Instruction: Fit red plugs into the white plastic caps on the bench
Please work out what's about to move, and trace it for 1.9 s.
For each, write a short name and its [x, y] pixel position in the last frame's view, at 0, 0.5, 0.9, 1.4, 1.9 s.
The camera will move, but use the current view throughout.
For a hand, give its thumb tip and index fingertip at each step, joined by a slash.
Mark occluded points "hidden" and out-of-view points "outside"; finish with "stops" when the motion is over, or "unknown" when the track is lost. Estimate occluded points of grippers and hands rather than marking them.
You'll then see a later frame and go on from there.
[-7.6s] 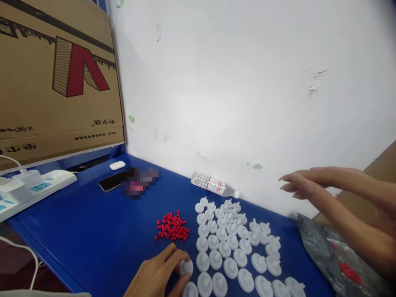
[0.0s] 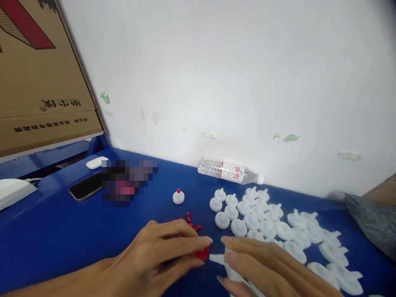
white plastic cap: hidden hidden [219, 272] [168, 204] [168, 204]
white plastic cap: [222, 219] [222, 219] [222, 219] [222, 219] [228, 232]
small red plug: [204, 252] [201, 271] [201, 263] [169, 198] hidden
left hand: [196, 254]/[217, 245] [201, 270]/[209, 268] [199, 263]/[210, 266] [171, 199]/[167, 204] [175, 210]/[194, 212]

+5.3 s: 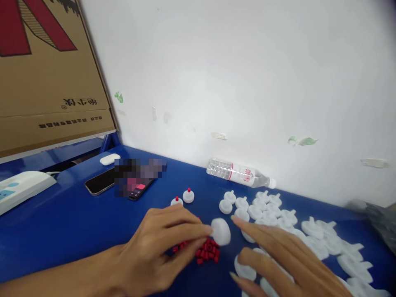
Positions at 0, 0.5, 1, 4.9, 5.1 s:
white plastic cap: [220, 232] [196, 203] [196, 206] [197, 204] [197, 204]
white plastic cap: [248, 235] [248, 235] [248, 235] [217, 237] [201, 213]
left hand: [199, 237]/[217, 233] [189, 203]/[201, 201] [192, 209]/[204, 205] [194, 236]/[211, 238] [190, 212]/[204, 212]
right hand: [243, 267]/[237, 255] [255, 254]/[243, 227] [258, 250]/[244, 229] unknown

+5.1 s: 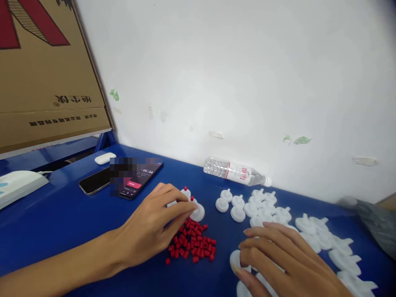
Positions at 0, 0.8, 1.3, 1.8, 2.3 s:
white plastic cap: [197, 212] [186, 200] [183, 201] [183, 206] [183, 205]
white plastic cap: [238, 262] [238, 262] [242, 257] [243, 258] [250, 241]
left hand: [186, 211]/[200, 211] [183, 198]/[192, 196] [178, 196]/[189, 198] [181, 200]/[193, 200] [186, 214]/[189, 223]
right hand: [249, 262]/[241, 262] [255, 252]/[240, 255] [247, 260]/[239, 256] [246, 263]/[239, 255] [268, 253]/[241, 231]

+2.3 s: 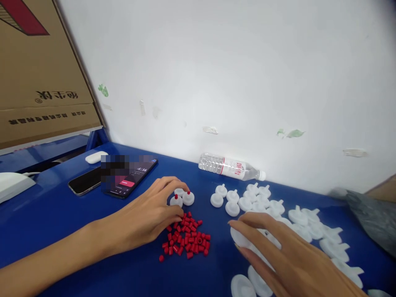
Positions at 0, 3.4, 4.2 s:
white plastic cap: [241, 235] [198, 204] [202, 211]
left hand: [178, 211]/[182, 219] [186, 205]/[203, 205] [188, 204]/[200, 202]

